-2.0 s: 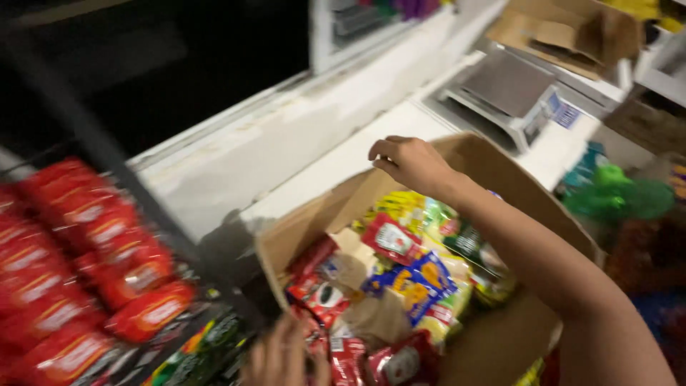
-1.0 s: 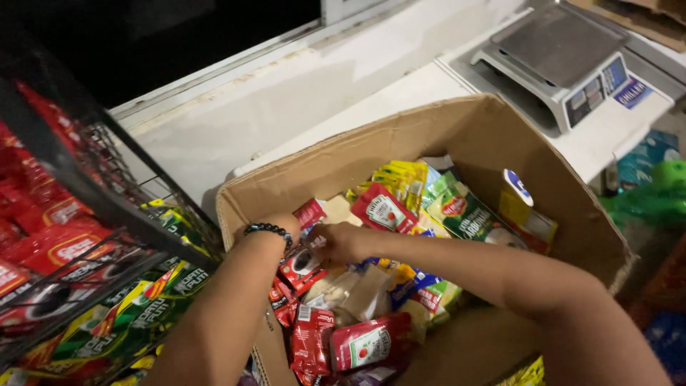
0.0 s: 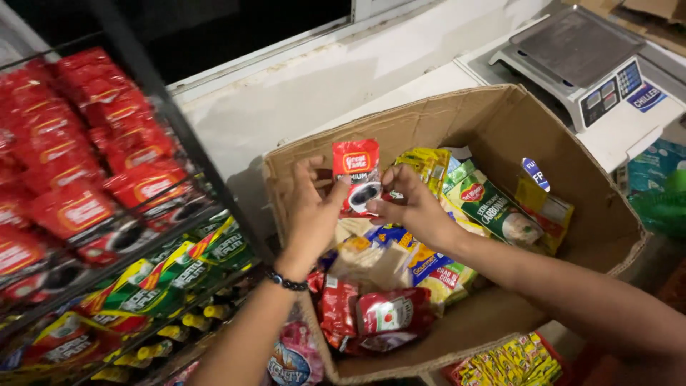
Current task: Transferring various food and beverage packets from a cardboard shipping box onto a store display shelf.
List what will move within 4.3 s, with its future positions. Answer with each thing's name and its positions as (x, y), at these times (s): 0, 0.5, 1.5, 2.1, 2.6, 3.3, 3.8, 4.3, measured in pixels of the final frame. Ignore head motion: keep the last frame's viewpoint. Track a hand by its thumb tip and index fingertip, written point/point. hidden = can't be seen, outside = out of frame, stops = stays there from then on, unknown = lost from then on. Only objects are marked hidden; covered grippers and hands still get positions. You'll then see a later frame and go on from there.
red Great Taste coffee packet: (357, 178) (300, 256) outside outside outside outside outside outside
left hand: (347, 180)/(322, 159) (278, 284)/(261, 266) outside outside outside outside outside outside
right hand: (373, 205)/(384, 184) (328, 284)/(331, 256) outside outside outside outside outside outside

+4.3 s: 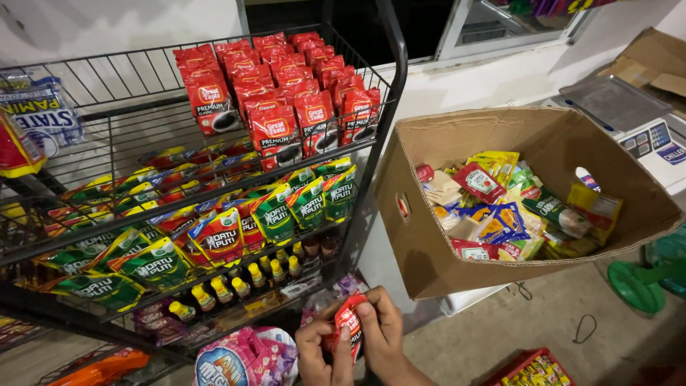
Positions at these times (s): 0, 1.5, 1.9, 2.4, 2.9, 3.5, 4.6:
red Great Taste coffee packet: (346, 326) (291, 303) (265, 238) (198, 108) (207, 98) (215, 109) (217, 110)
left hand: (346, 330)/(330, 327) (269, 305)/(268, 290) (240, 248)/(219, 209) (182, 108)/(157, 91) (195, 97)/(175, 85) (201, 109)/(182, 96) (200, 116)/(194, 113)
right hand: (363, 304)/(359, 310) (311, 303)/(310, 280) (285, 243)/(294, 224) (216, 103)/(237, 96) (228, 96)/(233, 88) (235, 103)/(236, 97) (237, 103)/(240, 95)

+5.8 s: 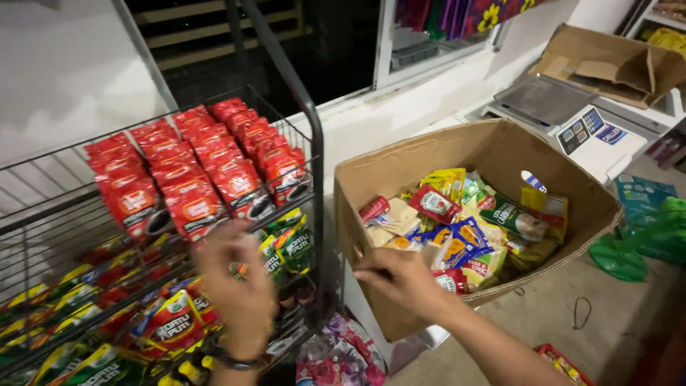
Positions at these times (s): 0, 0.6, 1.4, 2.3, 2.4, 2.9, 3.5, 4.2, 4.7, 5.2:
red Great Taste coffee packet: hidden (402, 272) (404, 267) (445, 150) (445, 150) (452, 150) (433, 135) (435, 145) stops
left hand: (246, 238)/(242, 232) (419, 214)/(413, 210) (381, 233)/(380, 234) (419, 161)/(404, 162) (418, 159)/(403, 164) (422, 166)/(412, 179) (408, 153)/(396, 161) (410, 160)/(399, 166) (397, 156)/(390, 159) (393, 156)/(391, 157)
right hand: (358, 276)/(362, 269) (453, 222)/(442, 218) (404, 286)/(385, 273) (431, 143)/(424, 141) (430, 143)/(427, 146) (432, 136)/(436, 149) (431, 150)/(428, 149) (427, 157)/(430, 154) (425, 159)/(425, 156) (429, 154)/(427, 148)

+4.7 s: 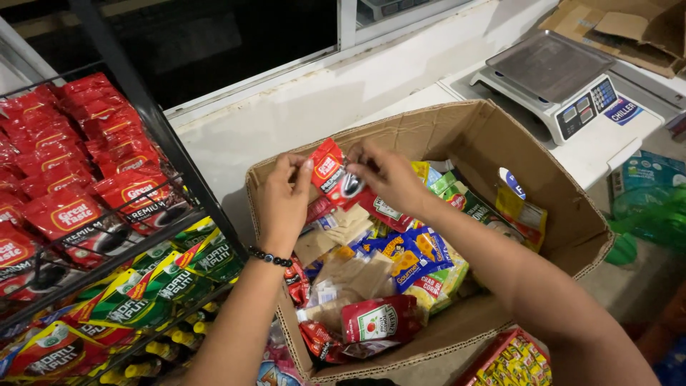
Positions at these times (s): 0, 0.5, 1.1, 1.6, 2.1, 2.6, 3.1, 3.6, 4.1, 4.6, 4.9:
red Great Taste coffee packet: (336, 174) (336, 165) (337, 166) (346, 167) (347, 167) (351, 169) (353, 180) (354, 179) (340, 136) (335, 149) (336, 153)
left hand: (311, 164)/(304, 165) (306, 163)/(306, 162) (321, 174)/(309, 138) (323, 179)/(321, 175) (328, 182)/(325, 175) (337, 189)/(327, 186) (337, 191)/(328, 189) (334, 195)/(329, 190) (314, 166)/(301, 162) (325, 170)/(308, 154) (324, 173)/(312, 157)
right hand: (348, 171)/(352, 164) (357, 163)/(358, 151) (362, 166)/(363, 155) (376, 168)/(364, 147) (372, 169)/(371, 157) (377, 166)/(380, 154) (378, 178)/(377, 167) (377, 175)/(376, 165) (374, 150)/(380, 148) (348, 178)/(348, 173) (353, 163)/(355, 144)

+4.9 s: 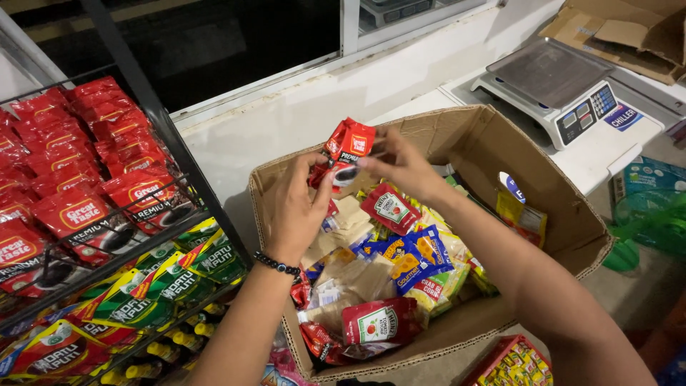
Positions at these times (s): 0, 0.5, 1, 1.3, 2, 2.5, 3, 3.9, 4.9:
red Great Taste coffee packet: (344, 155) (347, 178) (353, 179) (366, 183) (340, 164) (336, 159) (340, 155) (53, 243) outside
left hand: (332, 174)/(320, 159) (331, 174)/(326, 166) (341, 184)/(332, 179) (346, 190)/(336, 186) (329, 168)/(308, 158) (330, 169)/(309, 165) (321, 163)/(310, 159) outside outside
right hand: (361, 165)/(362, 146) (368, 169)/(360, 141) (378, 165)/(379, 158) (387, 161)/(384, 152) (381, 137)/(379, 142) (363, 165)/(359, 157) (358, 165)/(364, 161) (108, 248)/(113, 233) outside

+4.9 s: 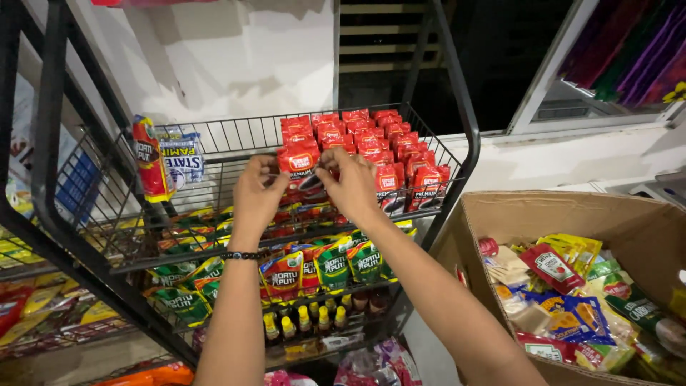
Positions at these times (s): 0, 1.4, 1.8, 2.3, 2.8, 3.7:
red Great Taste coffee packet: (302, 172) (306, 185) (306, 185) (307, 187) (306, 188) (318, 189)
left hand: (287, 172)/(276, 164) (293, 184)/(283, 173) (293, 187)/(283, 174) (293, 190)/(284, 176) (295, 191)/(284, 175) (286, 178)/(276, 173)
right hand: (319, 172)/(324, 161) (317, 174)/(317, 151) (318, 176)/(318, 154) (317, 177)/(319, 159) (319, 178)/(319, 157) (377, 242)/(375, 217)

